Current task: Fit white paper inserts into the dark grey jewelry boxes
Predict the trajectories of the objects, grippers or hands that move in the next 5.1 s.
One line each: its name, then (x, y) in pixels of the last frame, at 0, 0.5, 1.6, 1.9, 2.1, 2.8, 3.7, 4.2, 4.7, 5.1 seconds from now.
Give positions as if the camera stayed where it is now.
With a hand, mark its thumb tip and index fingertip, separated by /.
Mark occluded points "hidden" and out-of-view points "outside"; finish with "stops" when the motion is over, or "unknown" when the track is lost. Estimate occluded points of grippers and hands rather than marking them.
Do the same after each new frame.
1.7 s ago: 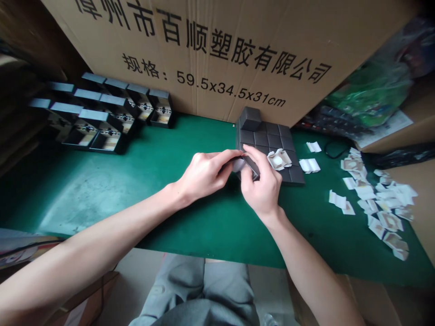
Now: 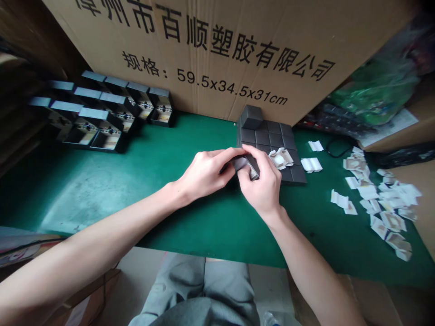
dark grey hinged jewelry box: (242, 165) (242, 165) (241, 157) (236, 152) (230, 143) (220, 136) (222, 134) (229, 137) (231, 140) (232, 137)
white slotted ring cushion insert: (281, 159) (281, 159) (281, 159) (281, 159) (281, 159) (278, 161) (259, 146) (257, 147) (242, 153) (241, 152)
left hand: (229, 164)/(245, 153) (229, 164)/(245, 153) (225, 159)/(244, 142) (225, 155)/(236, 126) (225, 147)/(225, 120) (206, 126)/(216, 126) (213, 129)/(222, 130) (220, 132)/(231, 129) (225, 137)/(232, 134) (225, 136)/(231, 131)
right hand: (250, 166)/(241, 147) (250, 166)/(242, 148) (245, 163)/(246, 140) (300, 142)/(287, 142) (293, 142)/(290, 147) (276, 157)/(275, 146) (256, 153)/(267, 125) (254, 153)/(262, 132) (240, 163)/(244, 141) (233, 162)/(240, 139)

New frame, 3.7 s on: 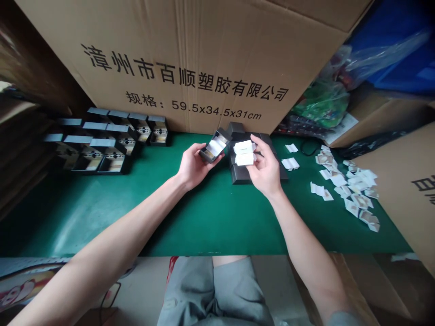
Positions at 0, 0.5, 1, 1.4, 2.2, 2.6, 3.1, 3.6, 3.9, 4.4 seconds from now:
dark grey hinged jewelry box: (215, 148) (221, 149) (223, 151) (223, 149) (227, 151) (228, 151) (229, 151) stops
white slotted ring cushion insert: (244, 153) (242, 155) (232, 160) (232, 160) (233, 159) stops
left hand: (207, 145)/(214, 145) (213, 146)/(222, 143) (218, 150)/(223, 146) (218, 149)/(222, 145) (224, 153)/(227, 146) (224, 153)/(229, 147) (225, 154)/(230, 150) (224, 155)/(231, 152) (225, 155)/(230, 150) (228, 159)/(231, 153)
right hand: (244, 159)/(249, 137) (242, 160)/(246, 143) (233, 169)/(233, 151) (227, 169)/(230, 150) (225, 168)/(233, 156) stops

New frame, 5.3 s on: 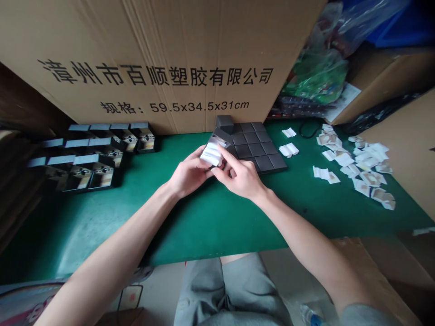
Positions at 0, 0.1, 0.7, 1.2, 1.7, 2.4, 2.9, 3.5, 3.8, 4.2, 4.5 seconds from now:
dark grey hinged jewelry box: (215, 150) (215, 150) (216, 152) (215, 154) (204, 148) (204, 149) (206, 148) (210, 150) stops
white slotted ring cushion insert: (211, 156) (211, 156) (212, 157) (212, 162) (200, 156) (200, 156) (203, 157) stops
left hand: (209, 166)/(216, 150) (208, 165)/(214, 151) (214, 167)/(215, 151) (210, 147)/(218, 153) (197, 142)/(209, 148) (197, 141)/(208, 150) (206, 147)/(208, 152) (211, 154)/(211, 157) (214, 157)/(211, 158) (216, 161)/(210, 158) (215, 161)/(211, 158)
right hand: (215, 170)/(216, 146) (214, 170)/(215, 147) (220, 165)/(213, 157) (220, 169)/(211, 159) (219, 171)/(209, 163) (216, 176)/(204, 160) (217, 174)/(205, 162) (218, 179)/(211, 167) (217, 178)/(212, 170) (217, 175)/(212, 172) (220, 174)/(211, 170)

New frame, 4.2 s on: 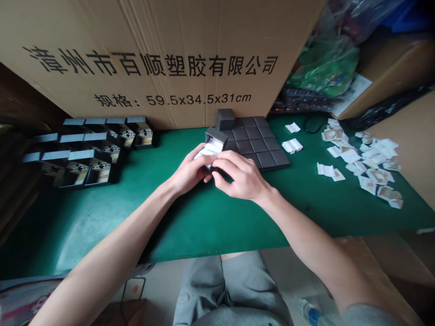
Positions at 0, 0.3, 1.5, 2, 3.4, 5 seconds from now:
dark grey hinged jewelry box: (213, 149) (210, 148) (196, 145) (195, 144) (192, 144) (198, 145)
white slotted ring cushion insert: (207, 156) (205, 155) (200, 154) stops
left hand: (216, 157)/(209, 154) (215, 156)/(210, 154) (212, 146)/(212, 150) (208, 138)/(208, 144) (208, 141)/(203, 142) (209, 145)/(208, 145)
right hand: (217, 172)/(211, 168) (220, 170)/(211, 166) (225, 162)/(217, 160) (225, 162)/(216, 161) (227, 162)/(218, 161) (241, 200)/(221, 204)

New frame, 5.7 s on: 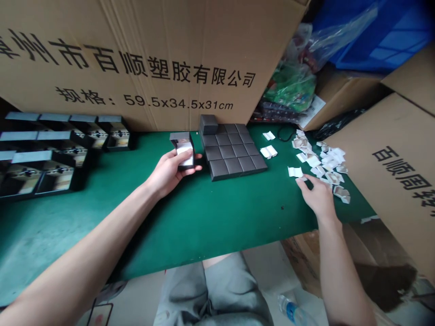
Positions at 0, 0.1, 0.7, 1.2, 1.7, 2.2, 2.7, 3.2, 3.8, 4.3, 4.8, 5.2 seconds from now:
dark grey hinged jewelry box: (184, 151) (182, 151) (184, 153) (186, 155) (188, 154) (194, 152) (200, 159) (201, 160) (201, 158) (208, 163) (212, 167) (214, 170)
white slotted ring cushion insert: (186, 158) (185, 158) (185, 159) (186, 161) (187, 161) (193, 158) (200, 165) (201, 167) (199, 164) (204, 171) (209, 174) (212, 177)
flat white paper lid insert: (302, 178) (302, 178) (232, 140) (217, 152) (211, 148) (207, 150) (197, 156) (198, 153) (198, 151) (209, 154) (215, 159) (218, 162)
left hand: (192, 152)/(193, 152) (192, 152)/(193, 152) (192, 154)/(193, 153) (194, 155)/(194, 155) (196, 158)/(195, 152) (204, 169)/(193, 140) (210, 176)/(202, 149) (210, 180)/(204, 152) (208, 176)/(203, 153) (211, 185)/(211, 150) (219, 190)/(215, 160) (221, 194)/(217, 161)
right hand: (298, 180)/(301, 176) (299, 178)/(300, 177) (239, 140)/(240, 138) (219, 152)/(218, 141) (219, 148)/(228, 149) (217, 151)/(223, 149) (214, 160)/(207, 158) (214, 159)/(207, 157) (212, 160)/(204, 151) (211, 158)/(215, 142) (212, 159)/(217, 155) (215, 159)/(222, 162)

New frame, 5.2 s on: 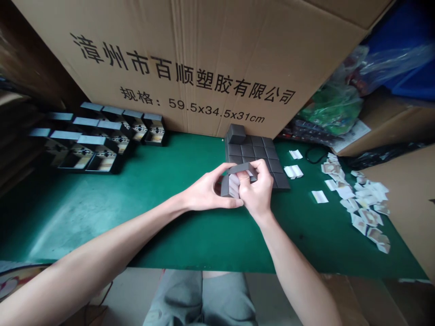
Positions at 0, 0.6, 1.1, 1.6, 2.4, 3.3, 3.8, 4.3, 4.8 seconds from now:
dark grey hinged jewelry box: (237, 179) (232, 170) (232, 177) (226, 182) stops
white slotted ring cushion insert: (233, 186) (228, 176) (223, 184) (217, 180) (217, 177) (218, 176) (218, 177) (221, 178) hidden
flat white paper lid insert: (247, 174) (236, 165) (240, 171) (238, 177) (236, 174) (234, 174) (233, 175) (231, 173) hidden
left hand: (241, 205)/(241, 171) (238, 185)/(235, 165) (223, 185)/(238, 161) (214, 158)/(238, 158) (219, 160)/(242, 165) (221, 160)/(244, 171) (224, 161)/(244, 178) (226, 163)/(240, 181) (231, 168)/(229, 196)
right hand: (240, 169)/(246, 173) (249, 160)/(241, 157) (250, 157)/(232, 169) (247, 165)/(228, 191) (241, 165)/(217, 167) (237, 166)/(217, 167) (236, 166)/(218, 167) (234, 168)/(219, 169) (226, 174)/(225, 181)

